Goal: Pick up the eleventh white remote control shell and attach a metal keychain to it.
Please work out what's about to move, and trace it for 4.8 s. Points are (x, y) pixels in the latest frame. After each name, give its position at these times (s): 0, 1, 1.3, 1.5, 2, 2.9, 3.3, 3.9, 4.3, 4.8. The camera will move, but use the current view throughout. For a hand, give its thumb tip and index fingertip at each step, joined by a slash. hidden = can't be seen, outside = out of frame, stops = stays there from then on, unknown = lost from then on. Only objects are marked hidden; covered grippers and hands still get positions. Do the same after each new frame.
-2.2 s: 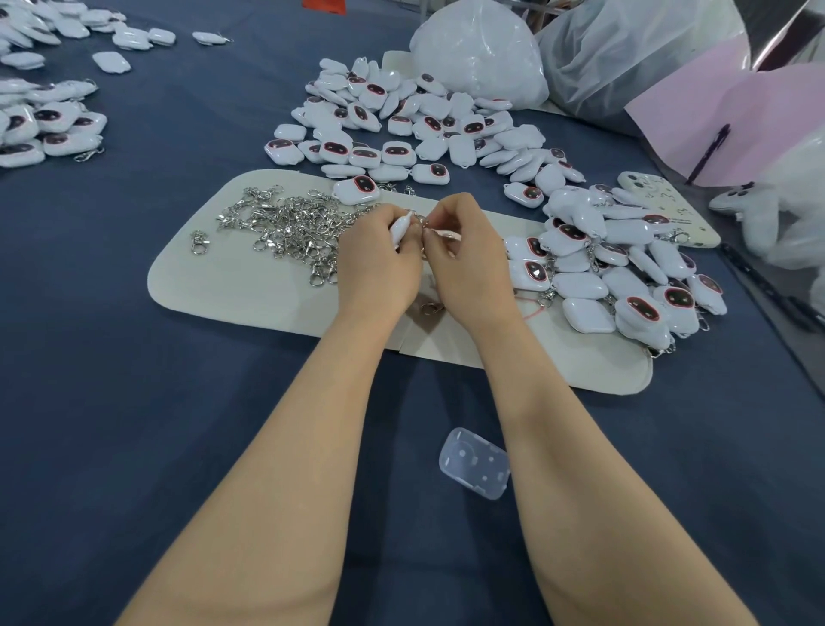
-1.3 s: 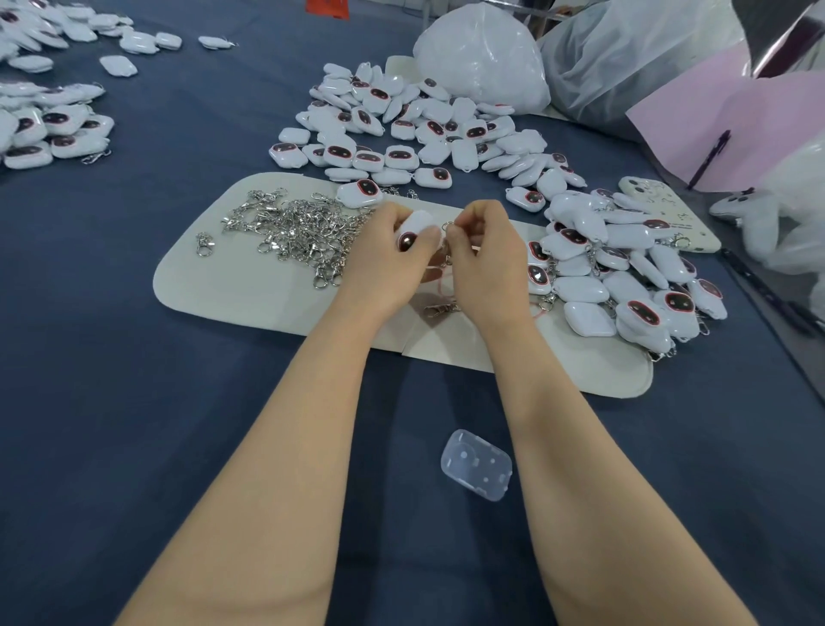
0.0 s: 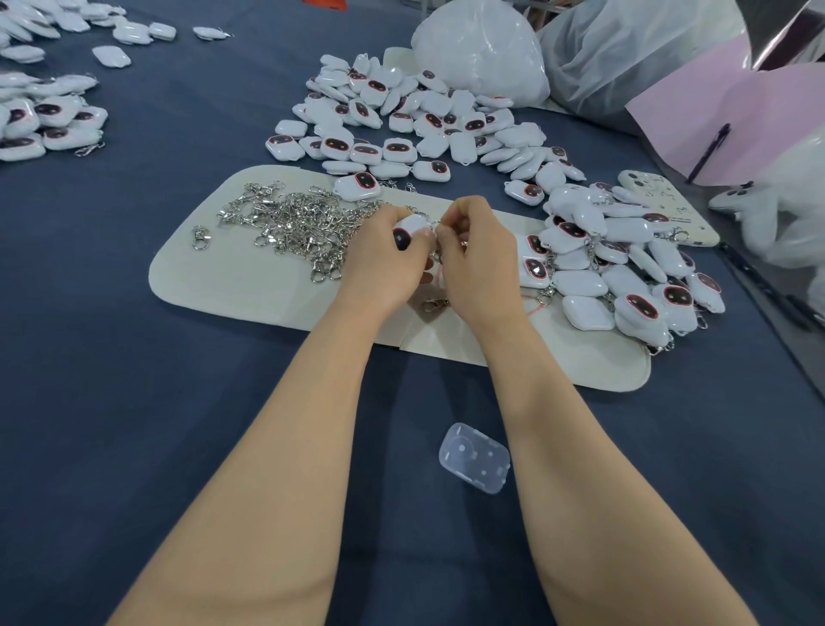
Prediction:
left hand: (423, 227)/(424, 224) (405, 214)/(412, 220) (410, 226)/(413, 229) (409, 221)/(416, 226) (408, 219)/(415, 225) (405, 221)/(410, 226) (407, 222)/(414, 230) (411, 224)/(424, 232) (410, 216)/(410, 197) (410, 218)/(414, 192)
right hand: (445, 228)/(440, 222) (428, 229)/(425, 221) (430, 231)/(425, 222) (429, 230)/(428, 221) (429, 231)/(428, 224) (425, 234)/(427, 224) (426, 240)/(429, 232) (430, 229)/(432, 225) (446, 228)/(447, 223) (443, 226)/(443, 226)

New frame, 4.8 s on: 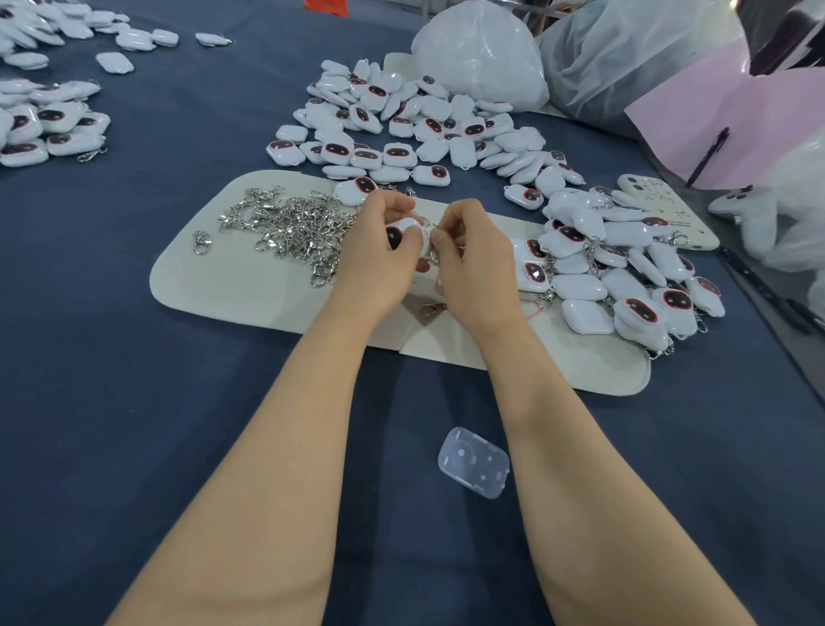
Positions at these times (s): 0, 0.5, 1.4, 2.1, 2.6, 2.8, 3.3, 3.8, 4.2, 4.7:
metal keychain clasp: (432, 241) (433, 229) (430, 231) (416, 236) (417, 235) (417, 235) (427, 242) (429, 239) stops
left hand: (410, 223)/(414, 197) (423, 235)/(417, 220) (419, 233)/(429, 231) (400, 230)/(408, 234) (402, 228)/(412, 233) (405, 231)/(416, 237) (398, 228)/(418, 202) (411, 231)/(417, 209) (415, 236)/(423, 209) (419, 238)/(425, 210)
right hand: (443, 230)/(442, 230) (439, 231)/(440, 233) (437, 229)/(439, 232) (421, 239)/(422, 230) (426, 238)/(423, 233) (427, 237)/(423, 232) (442, 234)/(443, 229) stops

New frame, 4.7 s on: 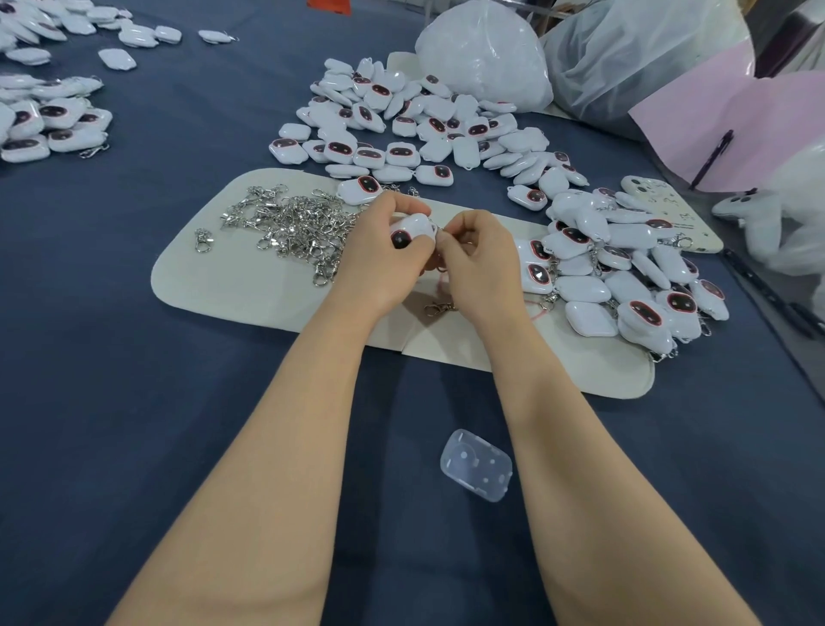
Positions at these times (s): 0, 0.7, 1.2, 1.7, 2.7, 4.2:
left hand: (422, 238)/(429, 210) (423, 237)/(429, 215) (415, 235)/(423, 216) (416, 228)/(428, 214) (401, 225)/(409, 225) (415, 224)/(425, 229)
right hand: (442, 237)/(442, 233) (439, 237)/(438, 235) (438, 234)/(440, 232) (442, 236)/(440, 231) (422, 239)/(425, 231) (439, 233)/(437, 230)

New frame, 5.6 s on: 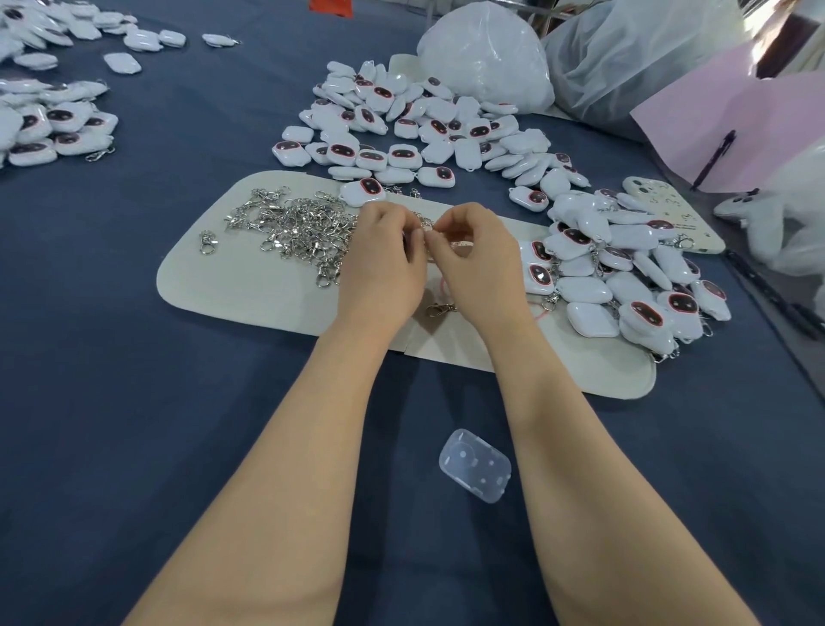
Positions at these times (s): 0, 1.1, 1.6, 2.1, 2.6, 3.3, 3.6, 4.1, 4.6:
left hand: (412, 224)/(413, 225) (417, 221)/(423, 225) (412, 223)/(416, 225) (411, 223)/(415, 223) (410, 223)/(415, 226) (416, 226)/(423, 234) (422, 229)/(429, 236) (431, 235)/(428, 209) (423, 234)/(417, 210)
right hand: (429, 231)/(432, 227) (437, 225)/(439, 218) (434, 226)/(437, 223) (433, 227)/(437, 226) (431, 233)/(433, 226) (436, 231)/(435, 226) (441, 231)/(441, 229) (448, 229)/(447, 228) (443, 238)/(436, 236)

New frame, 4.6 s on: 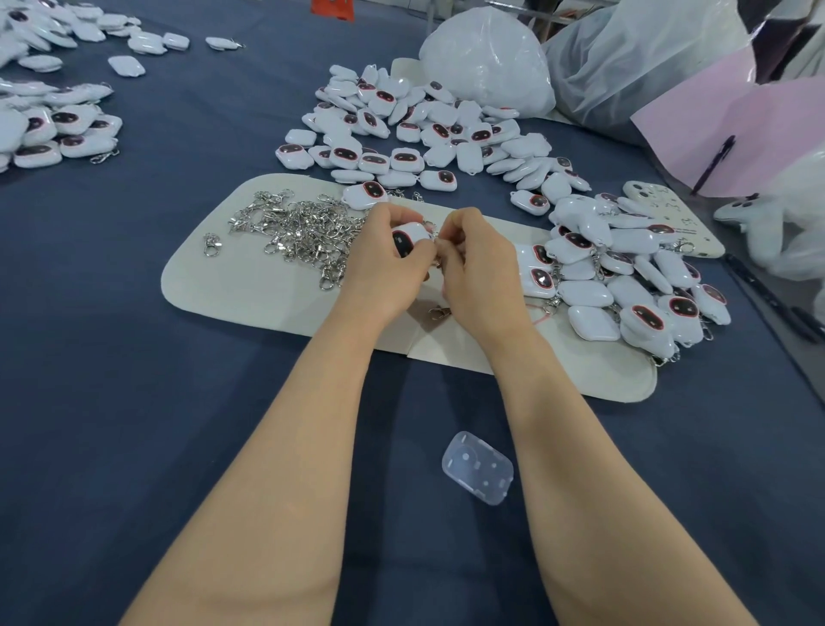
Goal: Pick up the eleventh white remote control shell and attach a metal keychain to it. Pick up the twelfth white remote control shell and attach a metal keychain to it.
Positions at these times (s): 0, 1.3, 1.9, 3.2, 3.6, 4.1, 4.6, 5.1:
white remote control shell: (410, 239) (407, 235) (405, 229) (422, 232) (517, 258) (642, 291) stops
metal keychain clasp: (436, 241) (439, 255) (436, 254) (445, 279) hidden hidden hidden hidden
white remote control shell: (365, 195) (365, 195) (365, 195) (365, 195) (365, 195) (372, 185) (411, 143) (374, 210)
left hand: (426, 237)/(421, 214) (416, 214)/(417, 218) (426, 211)/(415, 209) (414, 207)/(424, 184) (404, 216)/(409, 205) (334, 168)/(342, 162) (411, 152)/(420, 168) (384, 209)/(383, 201)
right hand: (446, 242)/(439, 239) (442, 235)/(439, 231) (446, 234)/(435, 239) (431, 228)/(427, 227) (612, 228)/(644, 184) (358, 179)/(380, 175) (427, 146)/(415, 171) (423, 259)/(418, 244)

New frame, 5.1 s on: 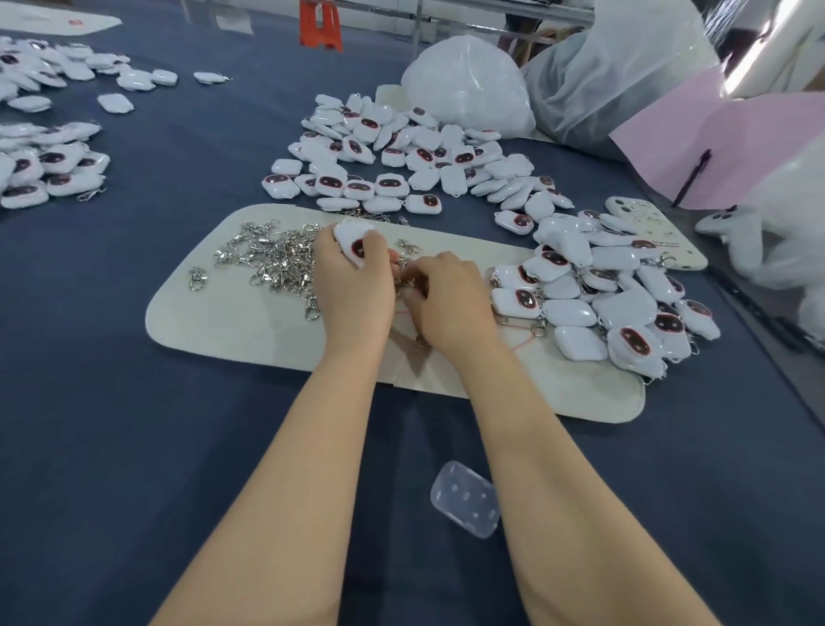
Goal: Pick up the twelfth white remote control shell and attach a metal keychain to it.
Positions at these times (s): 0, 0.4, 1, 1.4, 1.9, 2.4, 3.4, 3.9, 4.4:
white remote control shell: (356, 241) (372, 252) (391, 259) (379, 255) (393, 261) (375, 254) (392, 257) stops
metal keychain clasp: (405, 278) (456, 244) (418, 244) (412, 241) (421, 251) (410, 238) (416, 246) (417, 248) (412, 253)
left hand: (368, 238)/(366, 230) (387, 236)/(380, 232) (419, 248)/(422, 250) (407, 243)/(411, 246) (413, 246)/(417, 253) (404, 242)/(411, 242) (403, 243)/(408, 245) (402, 246)/(406, 245) (399, 250)/(401, 249)
right hand: (409, 284)/(404, 269) (463, 237)/(467, 223) (431, 242)/(420, 226) (424, 240)/(415, 238) (438, 243)/(423, 237) (416, 240)/(412, 240) (425, 251)/(423, 244) (426, 254)/(422, 244) (421, 262)/(418, 255)

